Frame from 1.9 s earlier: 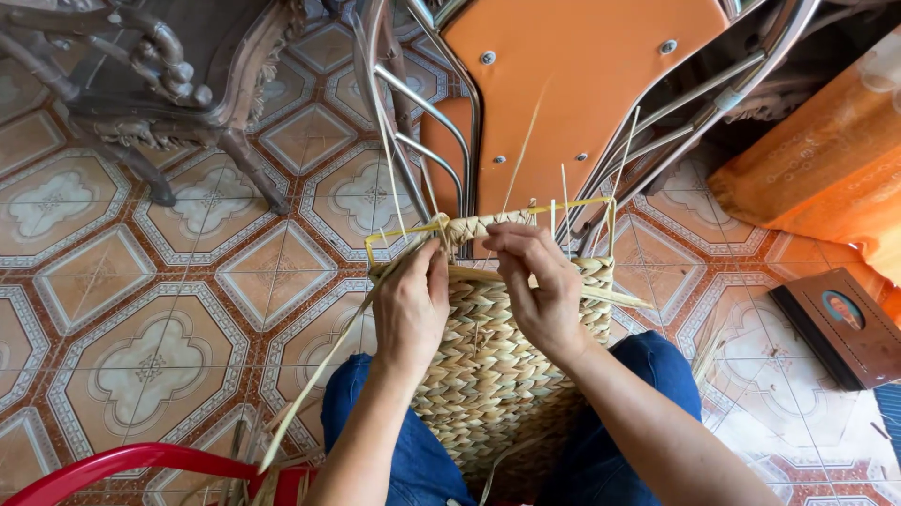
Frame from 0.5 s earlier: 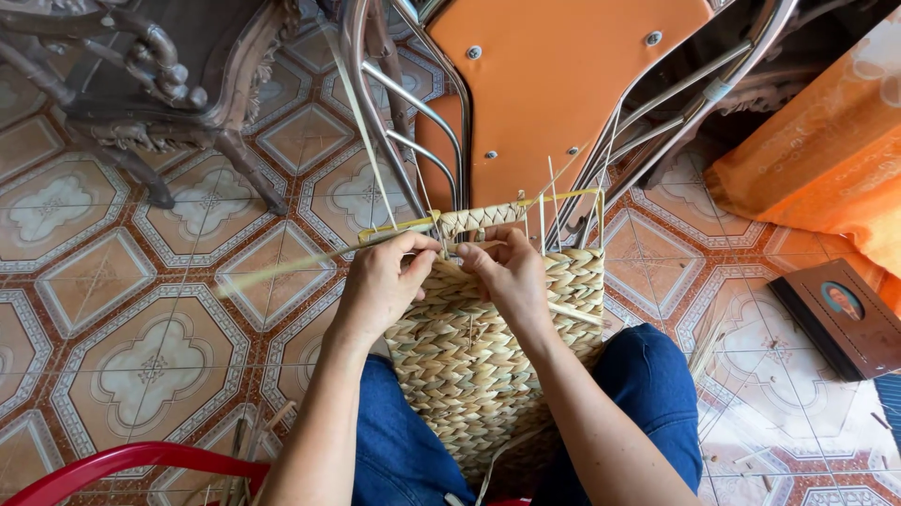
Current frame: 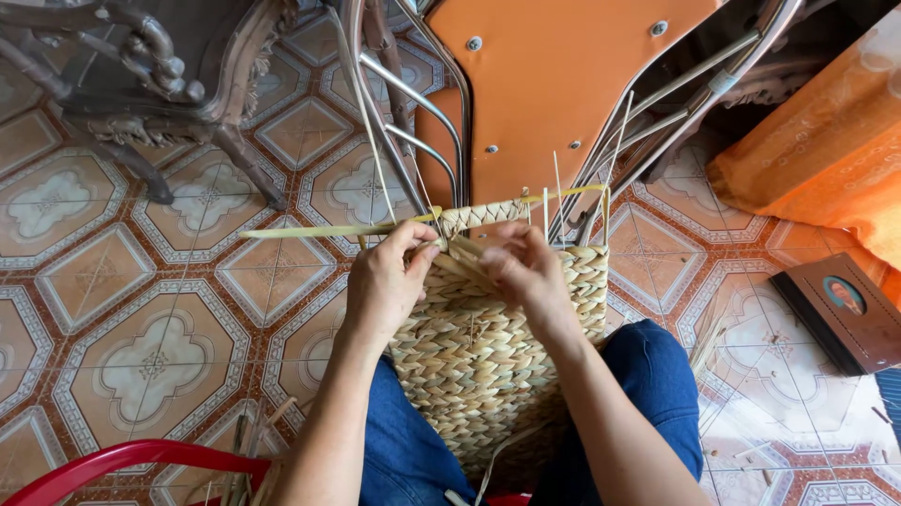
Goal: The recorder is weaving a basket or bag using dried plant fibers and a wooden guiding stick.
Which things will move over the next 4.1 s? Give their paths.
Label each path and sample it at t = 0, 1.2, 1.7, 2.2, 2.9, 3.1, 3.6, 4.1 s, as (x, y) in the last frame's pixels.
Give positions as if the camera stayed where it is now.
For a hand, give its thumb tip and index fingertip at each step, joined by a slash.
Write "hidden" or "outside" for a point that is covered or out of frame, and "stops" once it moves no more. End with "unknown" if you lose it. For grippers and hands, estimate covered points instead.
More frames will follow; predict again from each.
long dried fiber strand: (335, 231) (633, 179) (261, 219) (232, 295) (459, 364) (504, 357) (523, 358) (513, 357)
short dried fiber strand: (481, 273) (506, 322) (516, 334) (570, 297) (519, 223) (509, 227) (491, 232) (433, 254)
left hand: (438, 250)/(433, 242) (429, 266)/(419, 245) (426, 229)/(426, 219) (434, 231)/(432, 227) (419, 239)/(419, 235) (423, 233)/(417, 237) (424, 229)/(410, 230) (425, 262)/(409, 265)
right hand: (491, 249)/(500, 239) (667, 169)/(673, 159) (451, 275)/(469, 256) (468, 235)/(474, 235) (443, 256)/(433, 246) (449, 252)/(447, 248) (441, 254)/(439, 256) (444, 261)/(445, 251)

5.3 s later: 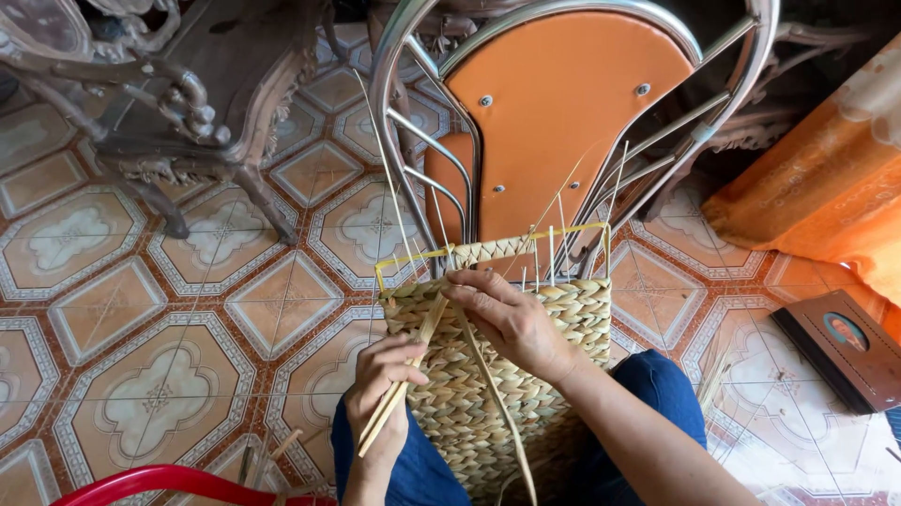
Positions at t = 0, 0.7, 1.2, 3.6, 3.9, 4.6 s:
woven basket panel on yellow wire frame: (500, 372) (504, 373) (502, 368) (495, 355) (500, 357) (503, 366)
long dried fiber strand: (500, 401) (482, 373) (287, 365) (392, 293) (392, 292) (354, 316)
short dried fiber strand: (401, 377) (416, 377) (432, 326) (425, 356) (425, 356) (334, 368)
left hand: (405, 367)/(416, 375) (439, 275)/(428, 272) (419, 300)/(405, 272) (391, 306)/(384, 302) (394, 302)/(384, 299) (414, 314)/(414, 280)
right hand: (463, 313)/(446, 283) (448, 263)/(444, 257) (432, 276)/(430, 264) unknown

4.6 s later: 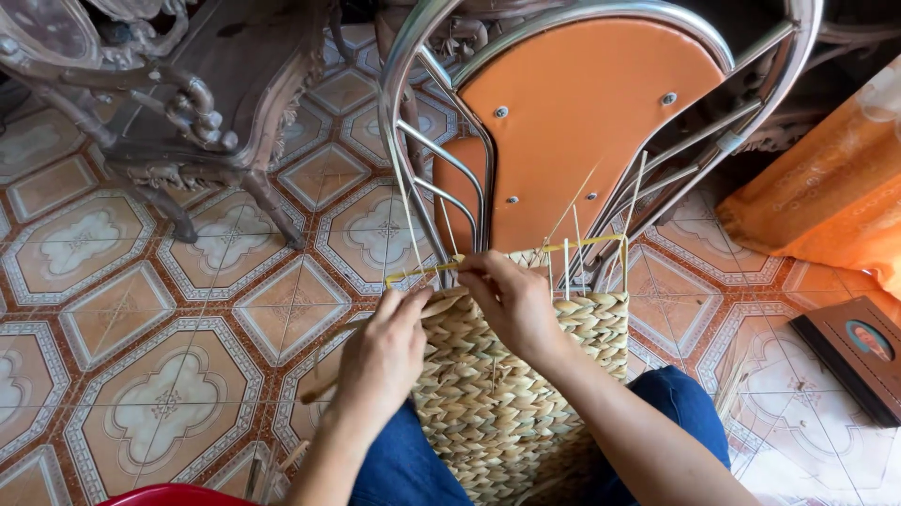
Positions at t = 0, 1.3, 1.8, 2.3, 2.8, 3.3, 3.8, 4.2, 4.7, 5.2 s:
long dried fiber strand: (359, 325) (381, 307) (376, 321) (295, 232) (325, 307) (319, 330) (365, 312) (385, 315) (390, 355) (399, 349)
short dried fiber strand: (338, 379) (396, 330) (371, 334) (380, 365) (396, 363) (389, 369) (334, 289) (355, 263) (393, 274) (397, 280)
left hand: (420, 322)/(420, 286) (375, 313)/(364, 304) (389, 330)/(378, 314) (396, 293)/(396, 286) (391, 300)/(376, 280) (400, 324)/(368, 285) (353, 314)/(336, 314) (389, 315)/(389, 311) (384, 287)/(405, 275) (377, 289)/(397, 278)
right hand: (463, 279)/(464, 269) (423, 286)/(426, 279) (408, 315)/(401, 292) (411, 294)/(413, 280) (410, 292)/(404, 283) (409, 285)/(411, 278) (392, 304)/(394, 284) (411, 308)/(396, 281) (423, 324)/(411, 294) (469, 258)/(456, 251)

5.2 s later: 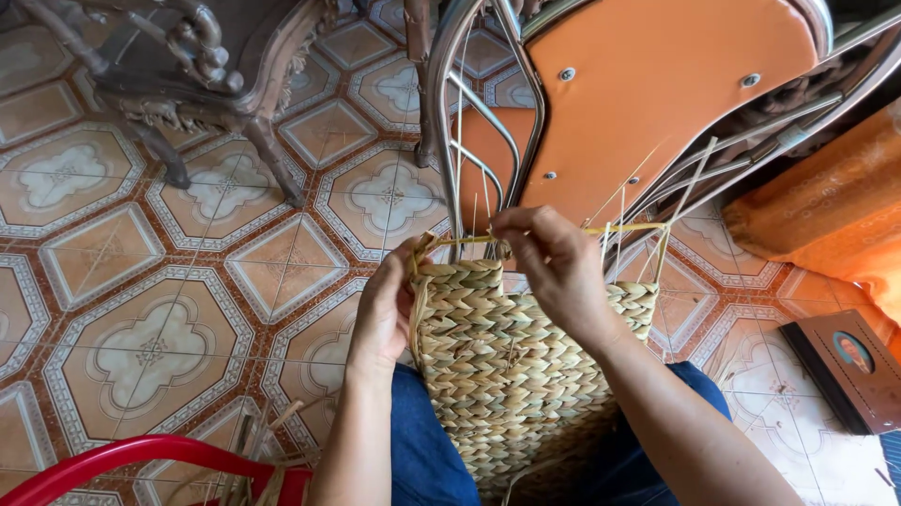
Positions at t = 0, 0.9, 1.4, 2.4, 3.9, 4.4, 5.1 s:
long dried fiber strand: (415, 323) (416, 331) (391, 294) (434, 269) (400, 144) (453, 195) (475, 399)
short dried fiber strand: (420, 253) (355, 282) (350, 247) (366, 269) (350, 290) (356, 298) (434, 278)
left hand: (398, 261)/(418, 251) (405, 353)/(411, 364) (408, 301)/(414, 293) (418, 273)/(427, 257) (389, 279)/(394, 268) (406, 288)/(386, 250) (419, 269)/(420, 261)
right hand: (510, 234)/(497, 226) (393, 292)/(403, 268) (374, 268)/(373, 253) (442, 257)/(436, 248) (385, 253)/(399, 249) (443, 321)/(411, 286) (446, 274)/(443, 255)

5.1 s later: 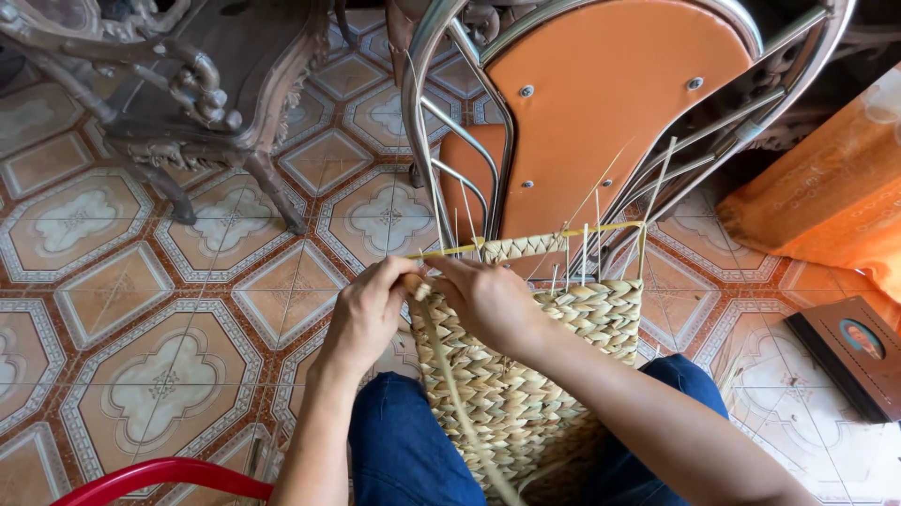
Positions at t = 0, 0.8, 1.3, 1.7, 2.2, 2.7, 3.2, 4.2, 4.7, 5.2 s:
long dried fiber strand: (458, 401) (465, 408) (463, 355) (490, 375) stops
short dried fiber strand: (417, 287) (452, 274) (462, 265) (446, 263) (446, 263) (438, 261) (441, 264) (430, 265) stops
thin dried fiber strand: hidden hidden hidden hidden hidden (258, 470) (425, 307) hidden hidden hidden
left hand: (408, 279)/(408, 272) (422, 267)/(428, 254) (417, 263)/(419, 251) (381, 277)/(378, 257) unknown
right hand: (431, 283)/(428, 264) (474, 276)/(496, 266) (483, 374)/(475, 344) (533, 390)/(518, 374) (477, 307)/(460, 272) (473, 302)/(456, 278) (457, 321)/(452, 278) (464, 297)/(449, 260) stops

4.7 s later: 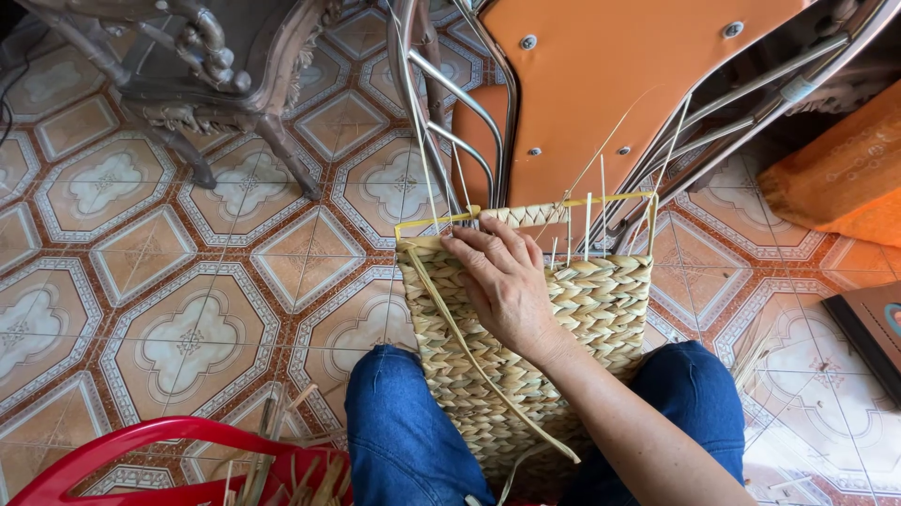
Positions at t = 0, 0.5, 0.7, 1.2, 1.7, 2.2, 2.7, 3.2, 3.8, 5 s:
long dried fiber strand: (476, 365) (476, 365) (476, 365) (476, 365) (487, 305) (470, 309) (433, 276) (471, 261) (444, 271) (601, 233)
short dried fiber strand: (429, 243) (424, 245) (424, 242) (449, 243) (458, 240) (431, 242) (433, 241) (450, 245) (440, 219) (462, 246)
pale wide dried fiber strand: hidden hidden (264, 384) (484, 298) (811, 323) (589, 261) (584, 273) (586, 221) (514, 139) (638, 296)
right hand: (468, 277)/(449, 237) (463, 276)/(445, 239) (465, 274)/(447, 237) (546, 259)/(532, 252) (760, 353)/(761, 336) (439, 240)/(445, 232) (441, 252)/(454, 237) (474, 246)/(484, 238) (450, 235)/(448, 233) (495, 263)/(487, 228)

